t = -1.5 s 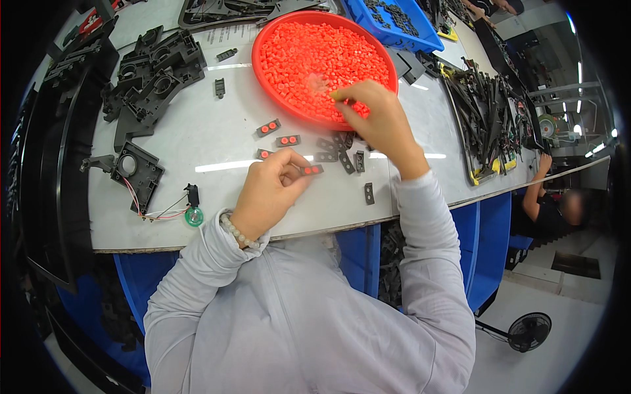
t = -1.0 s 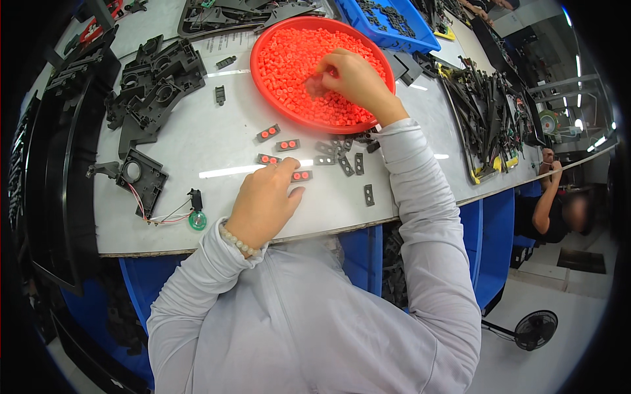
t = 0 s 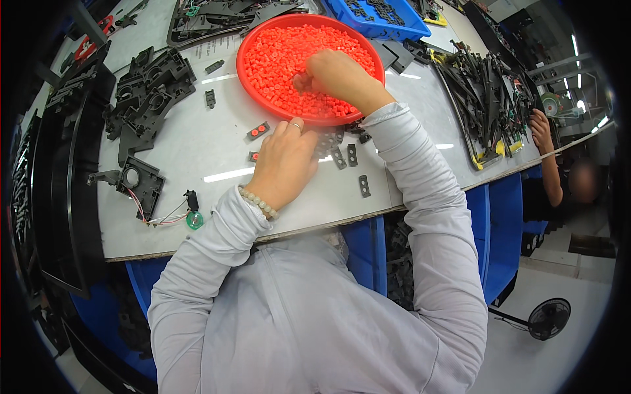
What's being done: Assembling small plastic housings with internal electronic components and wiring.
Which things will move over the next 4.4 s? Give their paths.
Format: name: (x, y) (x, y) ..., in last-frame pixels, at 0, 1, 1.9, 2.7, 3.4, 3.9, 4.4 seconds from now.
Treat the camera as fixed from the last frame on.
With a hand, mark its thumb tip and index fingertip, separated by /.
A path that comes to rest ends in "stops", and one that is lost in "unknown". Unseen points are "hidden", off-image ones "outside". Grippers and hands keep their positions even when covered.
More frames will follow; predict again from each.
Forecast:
small gray two-hole housing: (319, 152) (298, 149) (291, 151) (293, 148) (293, 157) hidden hidden
left hand: (311, 159)/(307, 146) (298, 158)/(301, 140) (294, 158)/(298, 137) (294, 156)/(298, 136) (266, 157)/(264, 131) (315, 150)/(313, 141) (317, 152)/(312, 142)
right hand: (309, 81)/(318, 78) (316, 153)/(311, 145) (301, 154)/(301, 138) (311, 158)/(300, 148) (310, 163)/(307, 156) (345, 95)/(344, 88) (317, 75)/(320, 71)

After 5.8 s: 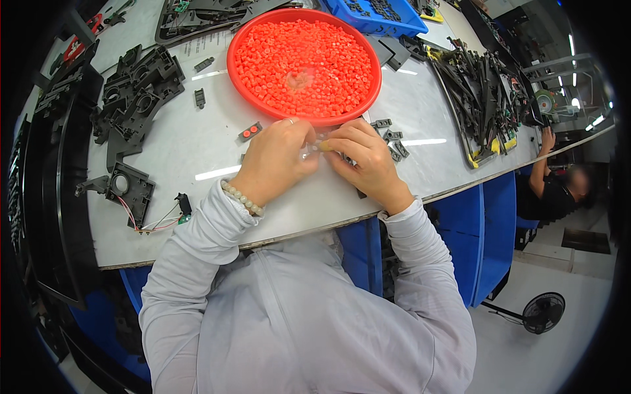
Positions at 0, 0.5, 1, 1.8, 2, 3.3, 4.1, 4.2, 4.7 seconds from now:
small gray two-hole housing: (312, 149) (311, 139) (303, 133) (295, 134) (294, 134) (314, 160) hidden hidden hidden
left hand: (309, 153)/(307, 141) (310, 148)/(308, 133) (299, 144)/(297, 127) (298, 143)/(298, 128) (295, 141)/(296, 127) (311, 169)/(310, 152) (332, 169)/(332, 155) (331, 168)/(330, 155) (337, 164)/(338, 152)
right hand: (333, 154)/(329, 146) (329, 149)/(326, 139) (297, 77)/(300, 71) (312, 144)/(305, 135) (315, 148)/(303, 139) (304, 69)/(311, 65) (355, 134)/(351, 129) (355, 151)/(351, 146) (354, 161)/(351, 152)

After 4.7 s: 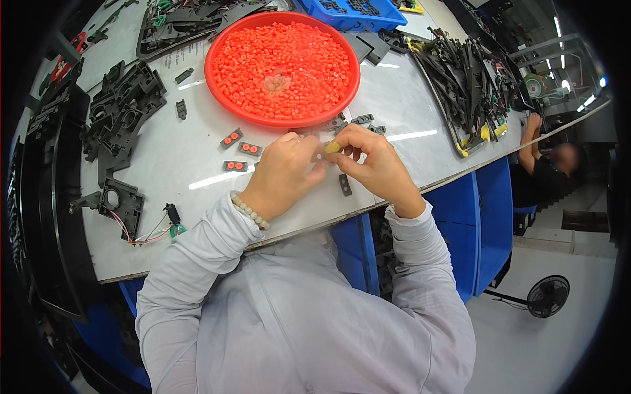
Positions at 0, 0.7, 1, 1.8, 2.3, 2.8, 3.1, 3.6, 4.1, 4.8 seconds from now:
small gray two-hole housing: (322, 156) (304, 150) (301, 144) (301, 142) (297, 146) (299, 144) (299, 145) (300, 184) (294, 186) (294, 186)
small gray two-hole housing: (329, 153) (329, 153) (329, 153) hidden hidden hidden hidden (329, 150) (304, 154) (284, 147)
left hand: (319, 164)/(319, 152) (302, 160)/(304, 145) (297, 155)/(296, 140) (302, 151)/(295, 142) (302, 153)/(293, 145) (304, 152)/(294, 145) (305, 154)/(294, 148) (299, 191)/(291, 178) (297, 176)/(289, 154) (286, 160)/(285, 142)
right hand: (336, 159)/(333, 150) (315, 127)/(312, 122) (306, 94)/(307, 86) (304, 149)/(307, 137) (302, 150)/(302, 145) (301, 145)/(305, 138) (299, 144)/(301, 138) (331, 157)/(338, 144) (321, 161)/(319, 147) (296, 75)/(299, 71)

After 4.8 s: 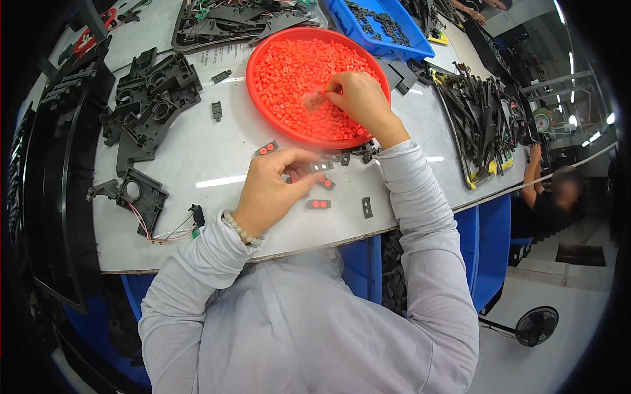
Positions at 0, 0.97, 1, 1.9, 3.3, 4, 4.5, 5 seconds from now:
small gray two-hole housing: (320, 165) (315, 154) (315, 154) (315, 155) (308, 159) (310, 163) (329, 172) (346, 182)
left hand: (318, 177)/(318, 160) (313, 168)/(312, 151) stops
right hand: (331, 94)/(333, 91) (335, 124)/(328, 118) (333, 132)/(327, 126) (337, 100)/(336, 97) (324, 173)/(313, 154) (325, 178)/(315, 165) (344, 184)/(346, 169) (359, 187)/(355, 173)

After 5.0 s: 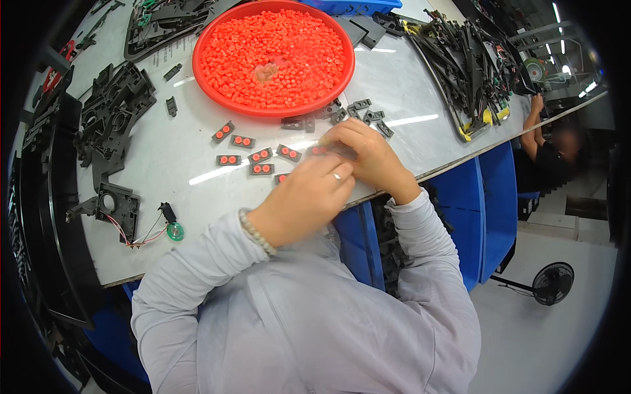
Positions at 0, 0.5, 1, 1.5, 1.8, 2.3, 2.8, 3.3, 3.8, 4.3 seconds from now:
small gray two-hole housing: (339, 172) (340, 169) (341, 165) (286, 147) (280, 142) (270, 132) (267, 132) (268, 140) (267, 151) (250, 191)
left hand: (336, 193)/(347, 178) (338, 180)/(337, 177) (327, 177)/(330, 165) (289, 160)/(288, 141) (286, 156)/(283, 134) (267, 144)/(263, 127) (267, 144)/(263, 129) (269, 148)/(269, 131) (267, 164)/(264, 149) (251, 199)/(243, 182)
right hand: (335, 154)/(326, 139) (309, 66)/(304, 61) (286, 68)/(288, 61) (307, 151)/(296, 138) (304, 155)/(289, 136) (282, 64)/(279, 54) (277, 94)/(278, 83) (281, 138)/(277, 125) (283, 134)/(282, 118) (303, 62)/(301, 52)

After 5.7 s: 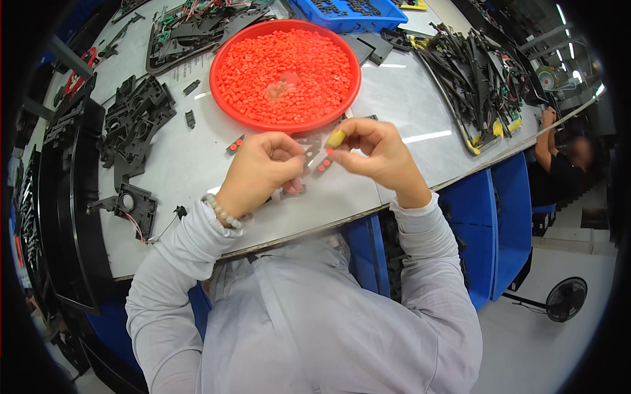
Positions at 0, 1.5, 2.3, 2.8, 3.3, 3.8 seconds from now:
small gray two-hole housing: (307, 158) (265, 150) (270, 161) (326, 185) (324, 178) (324, 178)
small gray two-hole housing: hidden hidden hidden (359, 130) (361, 130) (312, 160)
left hand: (305, 162)/(304, 159) (266, 164)/(265, 145) (274, 173)/(274, 150) (296, 195)/(293, 175) (292, 192)/(285, 179) (300, 185)/(297, 159)
right hand: (333, 155)/(330, 144) (284, 78)/(286, 75) (274, 158)/(275, 150) (328, 189)/(330, 179) (364, 141)/(370, 130) (331, 163)/(326, 152)

